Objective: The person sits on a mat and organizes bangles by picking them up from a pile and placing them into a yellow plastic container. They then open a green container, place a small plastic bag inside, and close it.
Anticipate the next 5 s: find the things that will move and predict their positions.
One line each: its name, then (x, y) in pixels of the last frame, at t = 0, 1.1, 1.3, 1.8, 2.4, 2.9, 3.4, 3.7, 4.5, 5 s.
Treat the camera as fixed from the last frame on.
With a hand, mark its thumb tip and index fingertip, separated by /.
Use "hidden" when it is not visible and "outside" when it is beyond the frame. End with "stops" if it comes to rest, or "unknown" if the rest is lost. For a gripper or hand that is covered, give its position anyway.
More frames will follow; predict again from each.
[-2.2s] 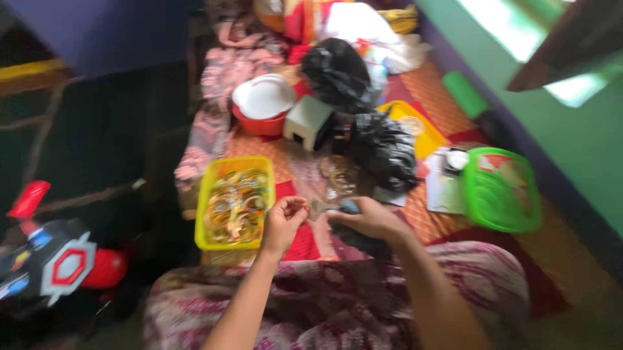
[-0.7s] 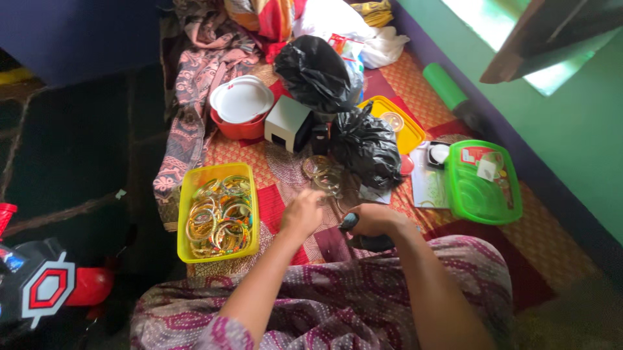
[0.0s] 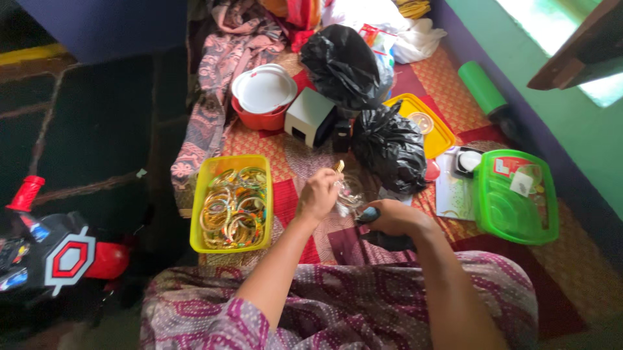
dark blue checked cloth: (384, 233) (385, 237) (386, 236) (389, 238) (385, 241) (370, 234) (330, 243) (353, 254) (383, 225) (383, 225)
loose gold bangles: (337, 170) (216, 179) stops
bangles in a clear packet: (349, 192) (349, 192) (349, 192) (338, 197) (237, 200) (240, 197) (250, 204) stops
left hand: (342, 184)/(341, 174) (254, 188)/(252, 172) (323, 201)/(315, 192) (331, 197)/(323, 202) (246, 210)/(233, 188) (261, 209)/(256, 189) (311, 232)/(317, 218) (273, 218)/(274, 221) (307, 195)/(304, 184) (349, 201)/(341, 201)
right hand: (368, 229)/(361, 215) (368, 228)/(368, 211) (369, 227)/(369, 209) (380, 231)/(382, 222) (376, 232)/(376, 219) (361, 222)/(373, 212) (332, 241)/(330, 232) (343, 246)/(348, 239) (361, 223)/(356, 204) (492, 202)/(553, 202)

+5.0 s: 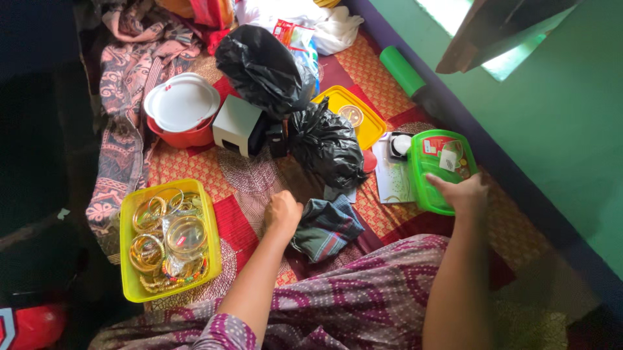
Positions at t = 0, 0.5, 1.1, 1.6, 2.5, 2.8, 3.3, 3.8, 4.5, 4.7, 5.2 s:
small paper earring card: (449, 160) (411, 167) (313, 216) (243, 281) (258, 320) stops
green plastic container: (441, 175) (394, 176) (331, 203) (280, 251) (292, 277) (293, 279) (292, 278) (292, 272) (295, 275) stops
green lid with red label: (445, 171) (397, 172) (332, 201) (279, 250) (290, 278) (290, 279) (290, 280) (289, 273) (294, 275) stops
left hand: (296, 202)/(289, 204) (326, 190)/(324, 181) (244, 169)/(261, 187) (274, 208)/(262, 204) (285, 230)/(267, 235) (287, 231)/(269, 238) (289, 234)/(274, 240) (289, 232)/(283, 235) (296, 232)/(295, 238) (296, 232)/(292, 239) (302, 233)/(286, 235)
right hand: (430, 178)/(481, 169) (407, 193)/(417, 192) (364, 209)/(368, 208) (298, 230)/(305, 215) (286, 238)/(295, 232) (281, 241)/(303, 236) (288, 238)/(311, 232) (291, 240)/(309, 234) (288, 252)/(317, 242) (288, 251)/(317, 241) (295, 246)/(307, 236)

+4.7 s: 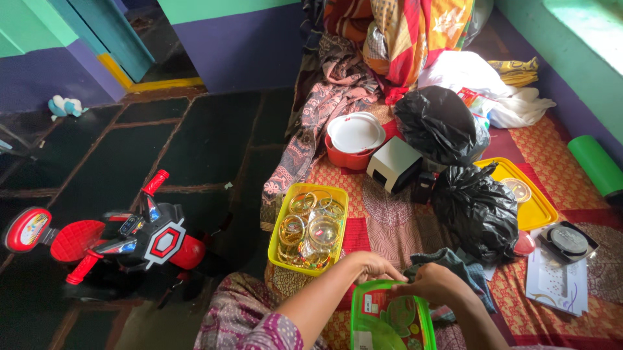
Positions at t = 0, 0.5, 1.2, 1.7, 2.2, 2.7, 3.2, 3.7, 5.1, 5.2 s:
green plastic container: (391, 321) (393, 323) (389, 296) (388, 309) (390, 328) (398, 299) (377, 268) (385, 257) stops
green lid with red label: (392, 319) (394, 321) (389, 296) (388, 309) (391, 328) (407, 294) (423, 276) (488, 281) stops
small clear hinged plastic box: hidden hidden hidden hidden hidden hidden (380, 242) (380, 242) (378, 257) (380, 262)
left hand: (404, 280)/(397, 285) (409, 285)/(392, 279) (409, 260)/(388, 276) (406, 261)/(400, 287) (396, 273)/(390, 277) (407, 255)/(397, 241) (383, 230)/(378, 222) (355, 224)/(368, 238) (367, 232)/(401, 237) (375, 239)/(408, 244)
right hand: (394, 291)/(426, 298) (402, 291)/(415, 289) (395, 295)/(419, 291) (392, 291)/(398, 287) (401, 294)/(408, 296) (429, 270)/(428, 277) (459, 268)/(455, 268) (522, 270)/(550, 267) (371, 284)/(380, 233) (374, 263)/(387, 238)

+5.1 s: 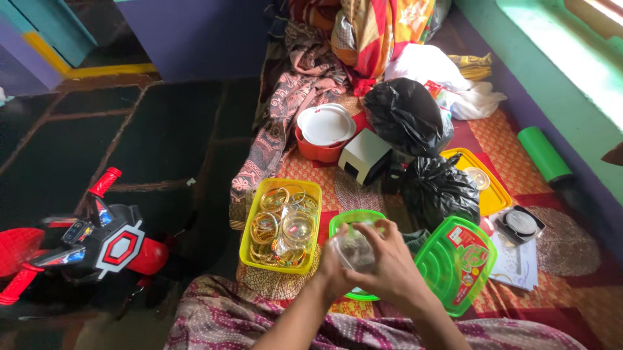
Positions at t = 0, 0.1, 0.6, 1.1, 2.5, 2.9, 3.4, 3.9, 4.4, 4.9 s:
small clear hinged plastic box: (354, 249) (357, 254) (365, 274) (363, 275) (374, 287) (376, 288) (373, 287) (369, 285) (372, 242) (374, 235)
left hand: (341, 224)/(374, 227) (349, 231)/(382, 234) (360, 246)/(381, 241) (358, 244)/(381, 241) (405, 294)/(405, 263) (401, 304)/(400, 266) (404, 302)/(404, 265) (384, 280)/(393, 260) (360, 246)/(368, 234) (371, 233)/(384, 226)
right hand: (348, 277)/(356, 225) (350, 255)/(363, 230) (351, 264)/(352, 253) (350, 261)/(352, 251) (352, 264)/(358, 259) (353, 270)/(361, 264) (350, 273)/(360, 262) (349, 274)/(356, 265) (347, 261)/(342, 249) (354, 251)/(356, 244)

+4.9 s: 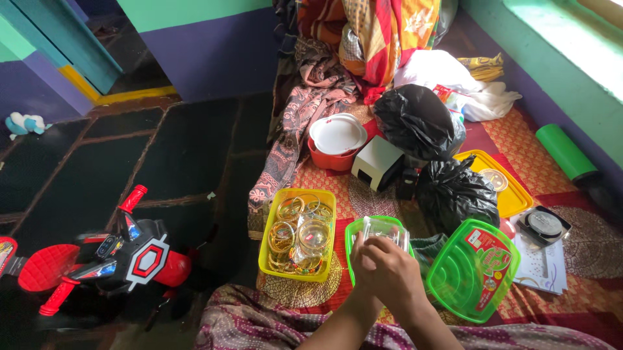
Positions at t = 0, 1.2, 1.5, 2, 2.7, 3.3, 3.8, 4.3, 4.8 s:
left hand: (381, 242)/(393, 234) (364, 242)/(386, 233) (361, 241)/(381, 233) (353, 232)/(383, 228) (350, 231)/(381, 223) (346, 235)/(373, 225) (347, 233)/(377, 223) (353, 235)/(379, 228) (358, 234)/(386, 222)
right hand: (362, 260)/(364, 252) (368, 263)/(368, 258) (368, 266)/(367, 245) (377, 268)/(374, 260) (367, 256)/(372, 250) (372, 266)/(372, 257) (369, 266)/(371, 258) (378, 272)/(383, 266) (379, 271)/(383, 262)

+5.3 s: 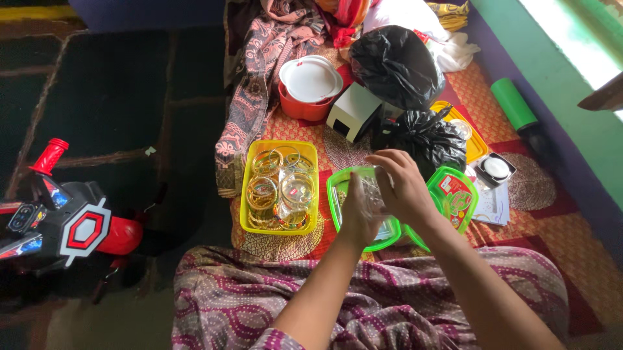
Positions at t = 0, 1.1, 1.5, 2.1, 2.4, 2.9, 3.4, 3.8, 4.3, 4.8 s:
small clear hinged plastic box: (370, 194) (385, 222) (408, 247) (405, 249) (397, 236) (382, 217) (367, 203) (377, 197) (384, 184) (384, 180)
left hand: (350, 175)/(378, 171) (396, 203)/(398, 186) (397, 209)/(421, 211) (394, 218)/(413, 216) (390, 214)/(394, 200) (348, 192)/(374, 194) (320, 182)/(330, 187) (347, 173)/(351, 171) (321, 216)/(327, 217) (304, 277)/(293, 257)
right hand: (376, 172)/(369, 161) (363, 184)/(378, 183) (379, 205)/(397, 213) (386, 213)/(396, 214) (384, 201)/(398, 194) (413, 186)/(398, 175) (416, 196)/(382, 176) (417, 193)/(381, 173) (429, 185)/(397, 165) (431, 184)/(399, 162)

